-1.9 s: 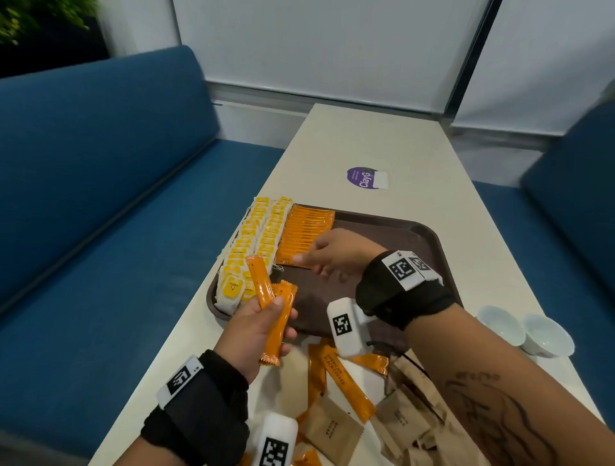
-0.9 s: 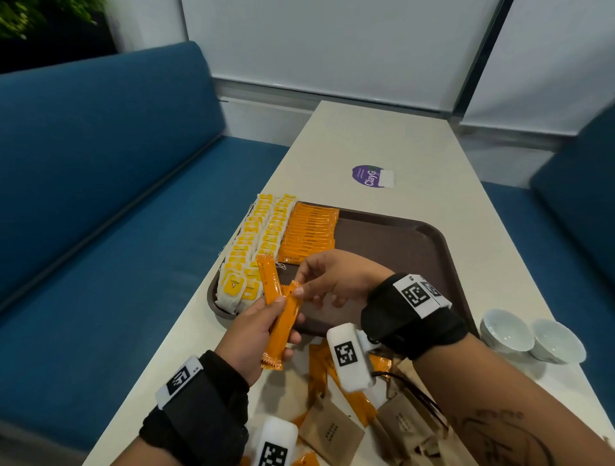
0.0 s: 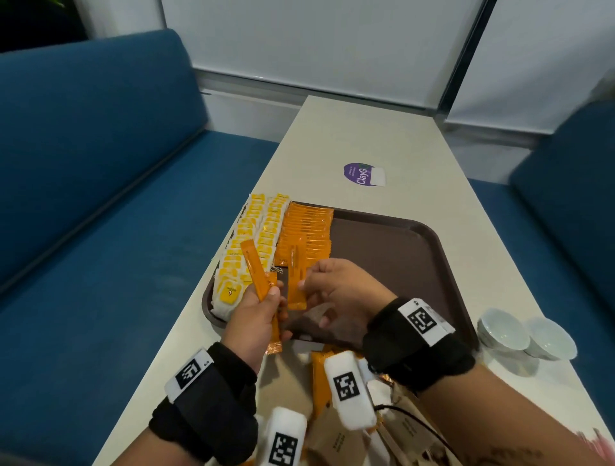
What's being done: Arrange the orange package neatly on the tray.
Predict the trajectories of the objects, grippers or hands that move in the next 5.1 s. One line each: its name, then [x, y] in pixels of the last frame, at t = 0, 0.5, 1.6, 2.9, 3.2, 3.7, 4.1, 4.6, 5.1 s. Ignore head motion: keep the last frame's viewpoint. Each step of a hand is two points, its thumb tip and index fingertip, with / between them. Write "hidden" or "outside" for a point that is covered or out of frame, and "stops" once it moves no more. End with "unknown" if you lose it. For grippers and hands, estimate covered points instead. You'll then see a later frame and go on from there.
orange stick packet: [297, 279] [305, 265] [300, 272] [297, 274] [297, 274] hidden hidden hidden hidden
orange stick packet: [258, 273] [251, 293] [258, 307] [312, 306] [316, 287] [306, 267] [297, 276] stops
orange stick packet: [274, 322] [248, 340] [256, 354] [265, 315] [265, 311] [246, 322] [253, 320] [268, 317] [274, 304]
left hand: [274, 282]/[285, 277] [260, 298]/[271, 305] [267, 308]/[283, 312] [294, 302]/[292, 296] [290, 299]/[286, 296] [244, 291]/[256, 293] [247, 298]/[252, 304] [259, 306]/[256, 301] [263, 288]/[270, 288]
right hand: [299, 282]/[300, 284] [319, 251]/[314, 251] [309, 272]/[325, 253] [333, 294]/[342, 281] [300, 299]/[303, 291] [326, 274]/[326, 271] [308, 273]/[319, 273] [305, 264]/[322, 255] [300, 319]/[296, 307]

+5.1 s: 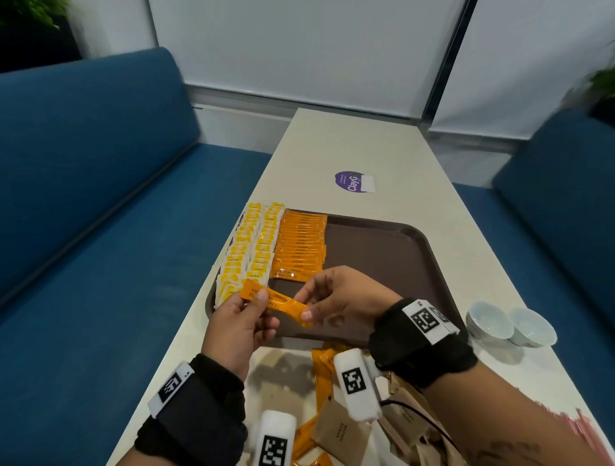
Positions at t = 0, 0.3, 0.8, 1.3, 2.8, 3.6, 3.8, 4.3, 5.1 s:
orange stick packet: [277, 303] [294, 289] [299, 282] [297, 285] [297, 285] hidden hidden hidden hidden
bunch of orange stick packets: [323, 375] [323, 375] [323, 375] [323, 375] [321, 421] [321, 335] [312, 330] [291, 333] [246, 329]
left hand: [265, 290]/[271, 289] [272, 304]/[278, 298] [259, 328]/[265, 322] [293, 372]/[281, 343] [284, 427]/[282, 426] [313, 310]/[327, 302] [297, 321]/[318, 311] [293, 308]/[303, 300] [255, 308]/[262, 306]
right hand: [301, 316]/[297, 305] [320, 297]/[316, 295] [308, 277]/[313, 280] [320, 272]/[328, 264] [339, 380]/[338, 359] [303, 312]/[302, 318] [298, 313]/[301, 313] [290, 342]/[298, 310] [334, 280]/[331, 281]

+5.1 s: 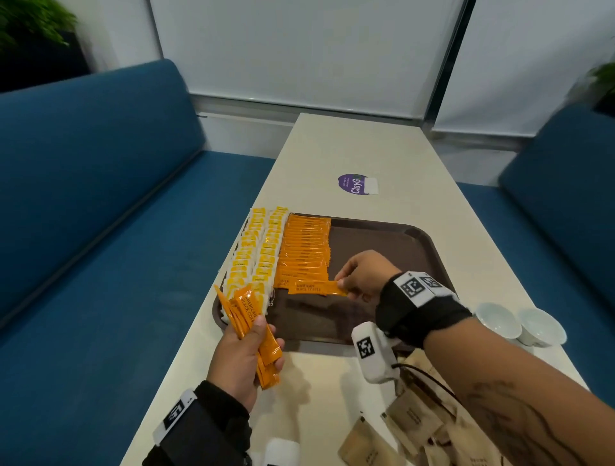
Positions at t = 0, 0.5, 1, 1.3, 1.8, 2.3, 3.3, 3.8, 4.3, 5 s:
bunch of orange stick packets: [252, 331] [250, 336] [260, 335] [263, 328] [253, 339] [251, 336] [256, 322] [265, 331] [238, 320] [252, 312]
orange stick packet: [316, 287] [301, 287] [301, 288] [301, 288] hidden hidden hidden hidden hidden hidden
orange stick packet: hidden hidden [266, 325] [269, 318] [309, 293] [302, 293] [302, 293] [302, 293] [302, 293] hidden
orange stick packet: hidden hidden hidden hidden hidden hidden [268, 319] [285, 315] [284, 311] [301, 303]
left hand: [261, 311]/[267, 309] [260, 315]/[265, 313] [273, 315]/[274, 313] [275, 309]/[282, 309] [264, 312]/[270, 313] [266, 313]/[272, 315] [275, 310]/[283, 295] [288, 310]/[292, 300] [251, 285]/[269, 307] [293, 329]/[272, 313]
right hand: [338, 282]/[335, 283] [322, 284]/[325, 279] [310, 276]/[324, 276] [276, 341]/[288, 334] [327, 290]/[327, 290] [314, 289]/[323, 285] [273, 364]/[282, 331] [280, 347]/[289, 334] [309, 312]/[312, 316] [312, 294]/[309, 285]

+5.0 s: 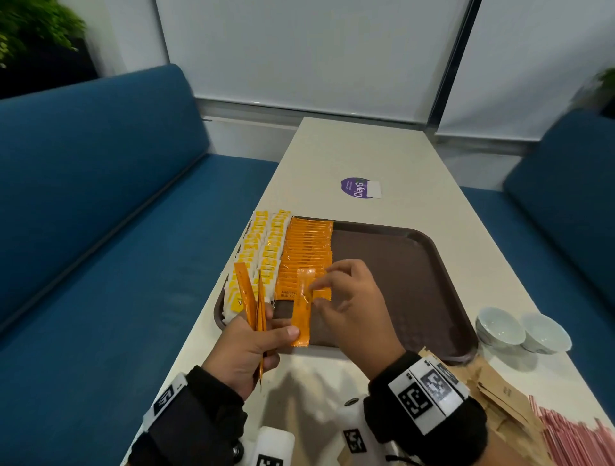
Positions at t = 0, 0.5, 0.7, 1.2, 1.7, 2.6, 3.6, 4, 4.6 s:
bunch of orange stick packets: [253, 315] [244, 328] [242, 332] [246, 337] [251, 328] [228, 328] [235, 329] [234, 336] [249, 341]
orange stick packet: [303, 306] [315, 280] [309, 299] [302, 300] [297, 305] hidden hidden hidden hidden
orange stick packet: hidden hidden hidden hidden hidden [275, 311] [316, 310] [302, 308] [298, 308]
left hand: [294, 332]/[273, 316] [258, 300]/[265, 315] [250, 298]/[261, 323] [254, 307]/[269, 327] [256, 306]/[267, 314] [232, 295]/[254, 304] [247, 298]/[256, 307] [246, 306]/[255, 312] [257, 322]/[265, 317]
right hand: [314, 298]/[310, 289] [327, 292]/[326, 288] [319, 302]/[323, 298] [311, 300]/[325, 291] [290, 306]/[309, 292] [317, 314]/[318, 319] [341, 305]/[340, 306] [322, 304]/[328, 308] [321, 307]/[331, 294]

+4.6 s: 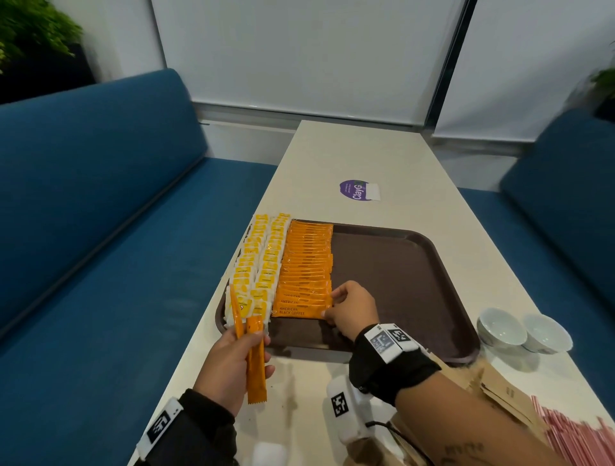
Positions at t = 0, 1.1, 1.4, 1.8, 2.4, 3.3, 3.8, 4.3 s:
orange stick packet: hidden [309, 328] [302, 315] [303, 303] [303, 316] [309, 315] hidden hidden
orange stick packet: hidden [274, 322] [269, 319] [262, 316] [262, 330] [279, 338] [288, 325] [304, 319]
left hand: [259, 326]/[267, 321] [290, 333]/[303, 332] [286, 322]/[288, 327] [277, 319]/[286, 325] [254, 329]/[268, 326] [274, 343]/[284, 334] [303, 331]/[304, 323] [261, 333]/[264, 322]
right hand: [322, 311]/[332, 297] [328, 306]/[328, 300] [321, 301]/[320, 300] [301, 314]/[311, 312] [321, 311]/[317, 307] [323, 313]/[331, 301] [302, 337]/[313, 324] [328, 313]/[324, 310]

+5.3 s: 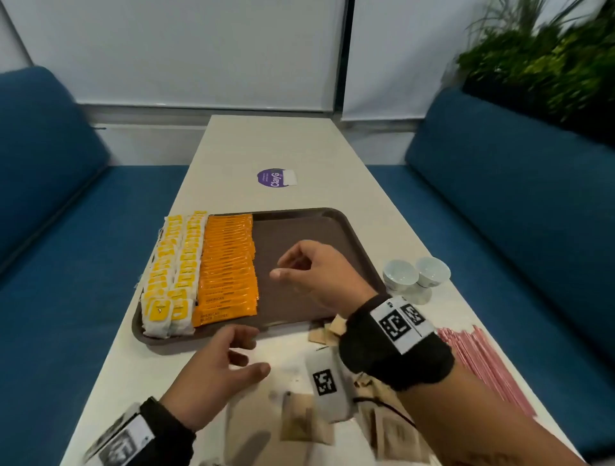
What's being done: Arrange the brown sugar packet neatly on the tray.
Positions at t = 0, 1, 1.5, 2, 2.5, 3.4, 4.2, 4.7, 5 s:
pile of brown sugar packets: [377, 404] [354, 387] [348, 389] [351, 391] [351, 389] [344, 378] [337, 379] [335, 379] [329, 379]
brown sugar packet: hidden [336, 331] [336, 331] [334, 325] [329, 322] [325, 318] [317, 315] [311, 301] [311, 301]
brown sugar packet: hidden hidden hidden hidden hidden hidden [333, 364] [345, 361] [366, 367]
left hand: [270, 364]/[262, 334] [316, 410]/[324, 354] [346, 453]/[343, 351] [321, 407]/[317, 334] [332, 443]/[316, 337] [326, 423]/[298, 330] [333, 402]/[311, 326] [322, 398]/[317, 350] [284, 378]/[278, 350]
right hand: [267, 272]/[278, 265] [345, 399]/[352, 346] [336, 366]/[339, 339] [368, 427]/[343, 341] [351, 403]/[346, 344] [365, 383]/[361, 352] [325, 385]/[338, 350] [336, 391]/[336, 359] [360, 398]/[353, 368]

